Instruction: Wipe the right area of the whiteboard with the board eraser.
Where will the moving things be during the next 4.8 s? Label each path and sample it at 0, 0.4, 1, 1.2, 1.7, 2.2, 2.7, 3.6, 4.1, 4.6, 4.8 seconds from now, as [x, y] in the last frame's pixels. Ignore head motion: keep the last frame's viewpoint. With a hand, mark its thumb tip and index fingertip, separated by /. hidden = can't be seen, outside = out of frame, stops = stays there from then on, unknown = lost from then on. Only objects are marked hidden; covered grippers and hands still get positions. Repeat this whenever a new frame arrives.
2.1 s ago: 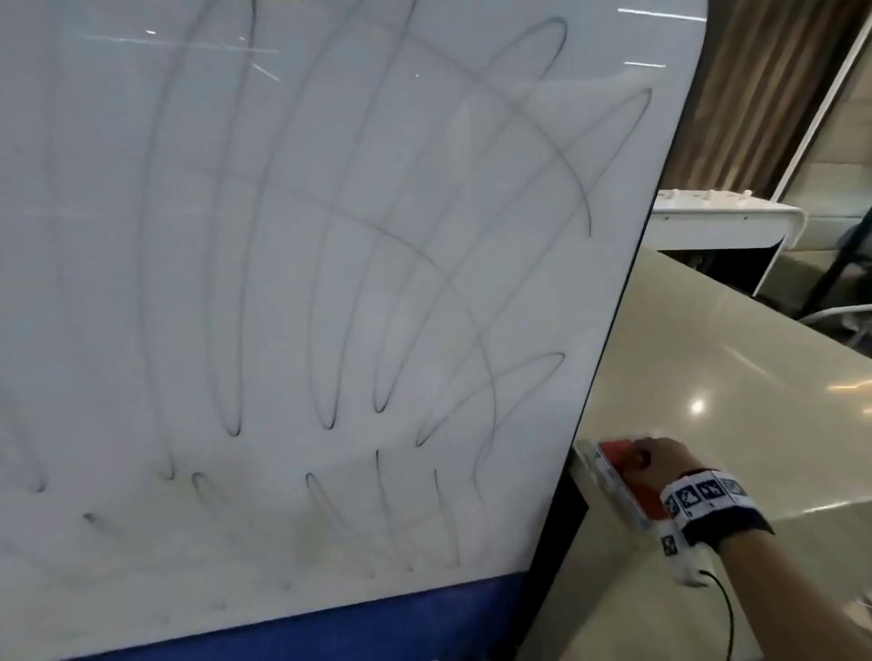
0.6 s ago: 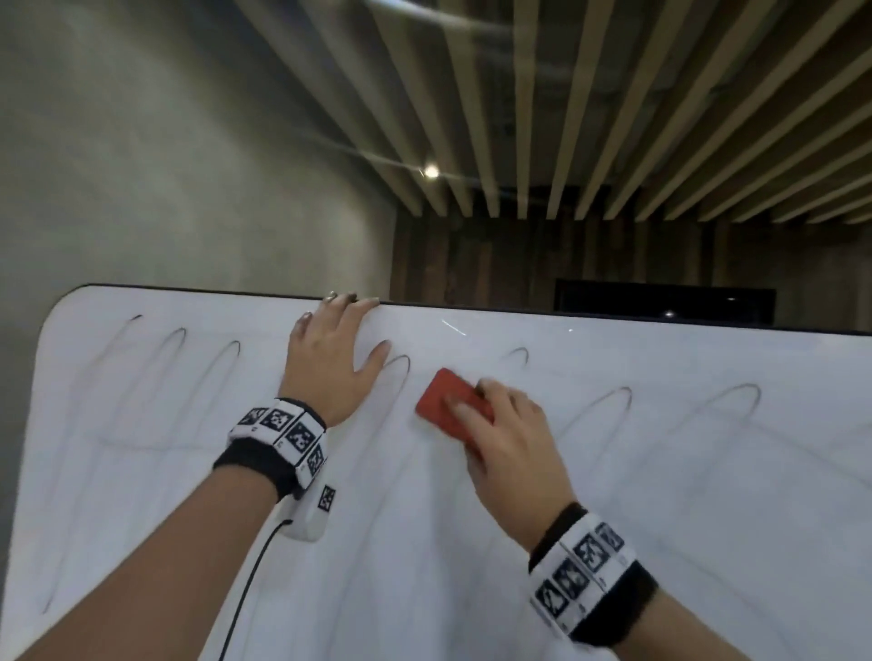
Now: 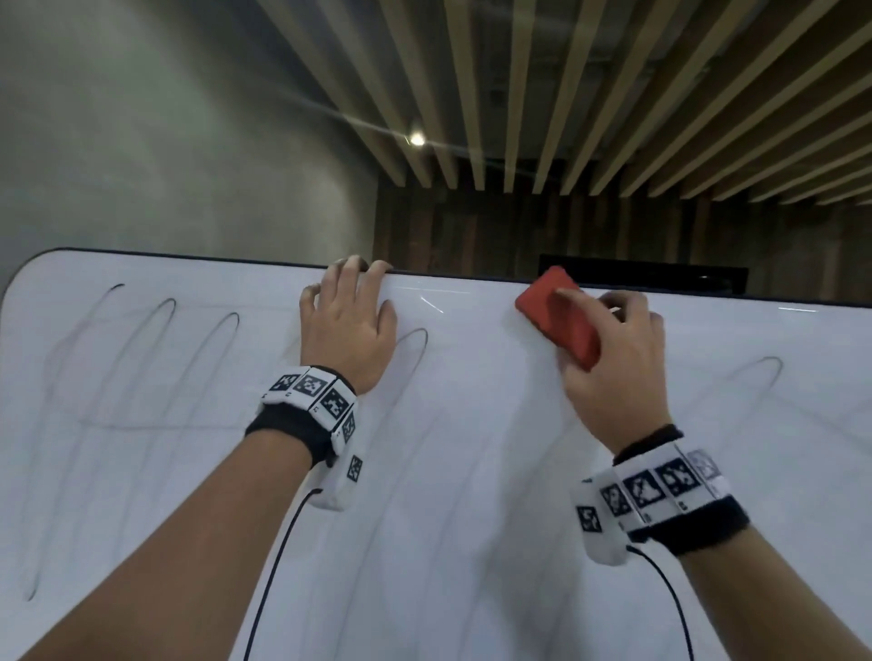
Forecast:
red board eraser: [561, 315] [514, 322] [468, 379] [512, 342] [472, 435] [516, 454] [606, 382] [764, 342] [817, 358] [690, 411] [767, 388]
left hand: [385, 304]/[380, 272] [387, 301]/[379, 271] [387, 308]/[377, 271] [391, 306]/[379, 272] [393, 303]/[377, 270] [487, 322]/[487, 273] [488, 328]/[482, 274] [493, 325]/[480, 274] [589, 326]/[590, 275] [583, 322]/[592, 273] [582, 324]/[592, 275]
right hand: [569, 356]/[566, 298] [531, 369]/[512, 311] [504, 405]/[463, 368] [534, 384]/[509, 333] [511, 454]/[468, 424] [547, 482]/[511, 449] [625, 417]/[607, 369] [741, 369]/[778, 313] [783, 380]/[838, 335] [693, 440]/[700, 387] [753, 415]/[778, 360]

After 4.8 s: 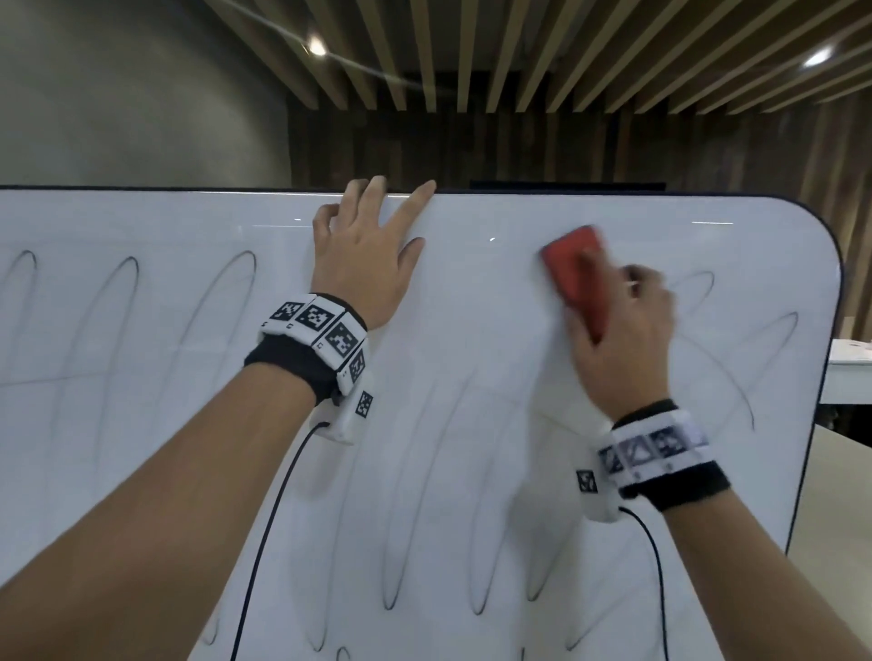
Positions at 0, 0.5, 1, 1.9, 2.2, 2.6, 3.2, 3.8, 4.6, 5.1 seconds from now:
red board eraser: [583, 281] [637, 282] [538, 332] [632, 309] [774, 275] [732, 445] [770, 435] [753, 295] [715, 423] [526, 371]
left hand: [413, 233]/[419, 179] [418, 233]/[420, 181] [441, 225]/[422, 183] [542, 253]/[555, 191] [540, 253]/[550, 193] [543, 253]/[549, 193] [547, 255]/[550, 196] [551, 252]/[550, 196] [553, 265]/[547, 198] [468, 264]/[431, 190]
right hand: [573, 308]/[592, 253] [614, 312]/[645, 259] [551, 360]/[541, 314] [644, 352]/[642, 300] [753, 304]/[782, 249] [700, 462]/[733, 427] [734, 441]/[790, 426] [716, 317]/[767, 281] [679, 441]/[723, 411] [525, 397]/[527, 358]

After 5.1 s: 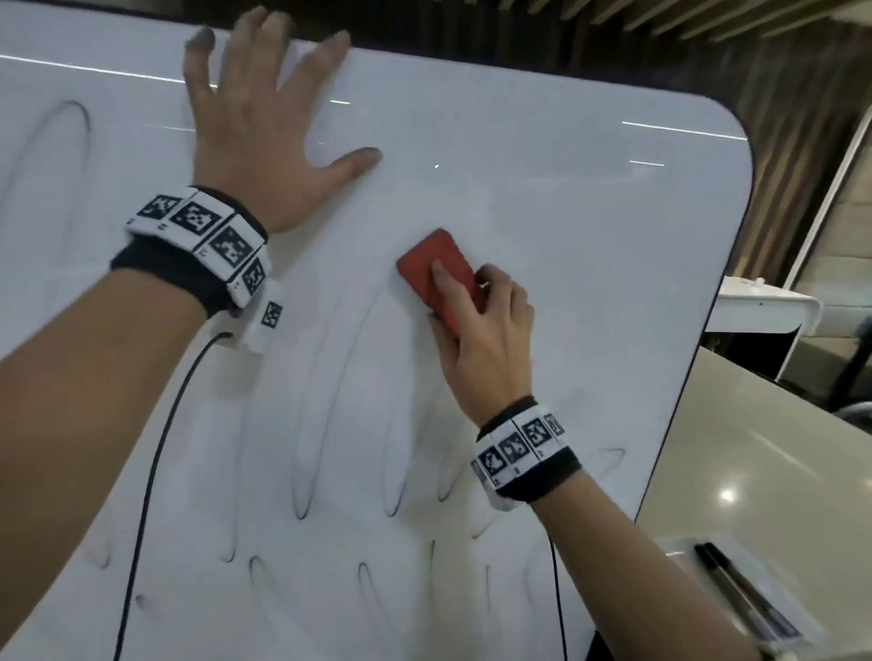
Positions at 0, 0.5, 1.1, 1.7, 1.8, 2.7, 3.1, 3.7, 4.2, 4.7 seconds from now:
red board eraser: [443, 279] [479, 336] [458, 333] [601, 397] [501, 366] [566, 445] [405, 463] [380, 429] [235, 381] [234, 409]
left hand: [375, 144]/[328, 36] [411, 166]/[338, 36] [421, 169]/[337, 38] [416, 167]/[322, 60] [417, 165]/[326, 56] [375, 174]/[321, 36] [383, 169]/[327, 42] [222, 177]/[194, 114] [147, 260]/[100, 175] [122, 264]/[96, 185]
right hand: [440, 308]/[445, 265] [467, 357]/[484, 322] [445, 359]/[464, 319] [568, 399]/[610, 390] [473, 381]/[506, 355] [532, 444]/[573, 436] [417, 488]/[400, 456] [386, 454]/[373, 423] [270, 402]/[237, 368] [263, 433]/[236, 397]

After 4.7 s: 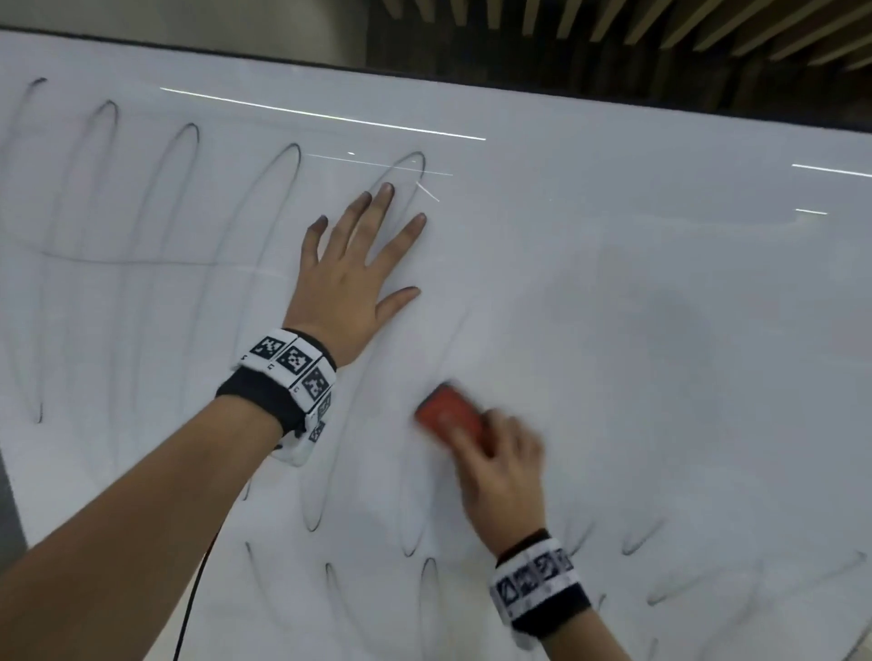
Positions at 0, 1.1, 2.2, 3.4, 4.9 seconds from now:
red board eraser: [455, 418] [391, 507] [427, 558] [484, 566] [649, 519]
left hand: [414, 281]/[411, 215] [409, 279]/[410, 219] [425, 283]/[406, 223] [433, 395]/[418, 327] [517, 438]/[524, 392]
right hand: [473, 445]/[463, 408] [421, 536]/[383, 507] [459, 571]/[425, 555] [511, 597]/[486, 571] [640, 537]/[657, 510]

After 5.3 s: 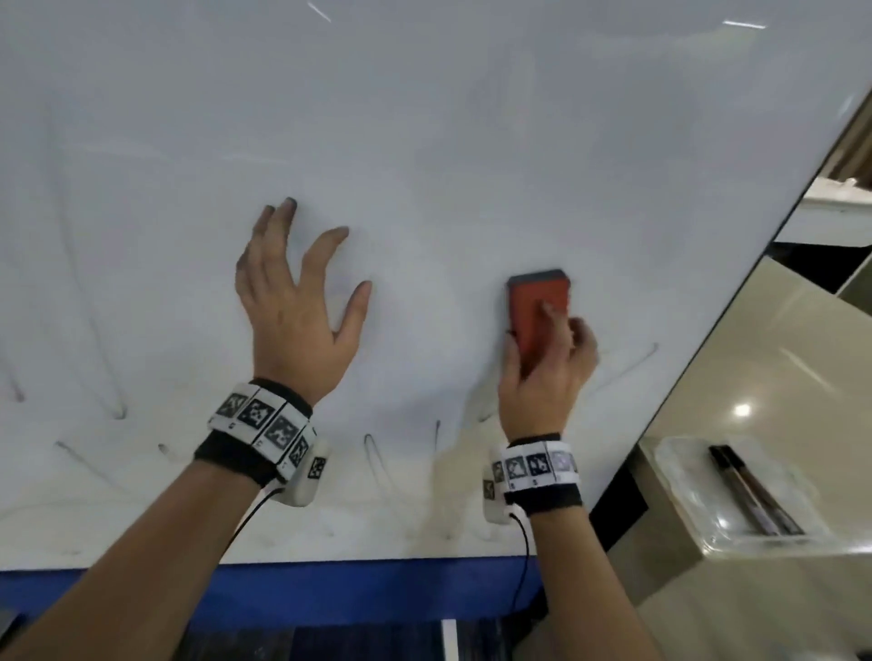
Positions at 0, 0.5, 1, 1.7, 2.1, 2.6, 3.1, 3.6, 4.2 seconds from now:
red board eraser: [540, 318] [451, 290] [559, 341] [426, 348] [580, 458] [564, 452] [465, 393] [501, 440] [564, 470]
left hand: [360, 278]/[334, 231] [400, 297]/[384, 237] [397, 297]/[380, 240] [390, 298]/[377, 241] [377, 297]/[376, 243] [381, 297]/[373, 247] [391, 304]/[373, 251] [392, 302]/[371, 252] [432, 383]/[421, 338]
right hand: [513, 334]/[549, 307] [461, 318]/[469, 287] [517, 343]/[565, 330] [416, 370]/[433, 343] [564, 444]/[594, 456] [543, 444]/[577, 447] [451, 409]/[474, 389] [479, 458]/[502, 438] [544, 465]/[577, 456]

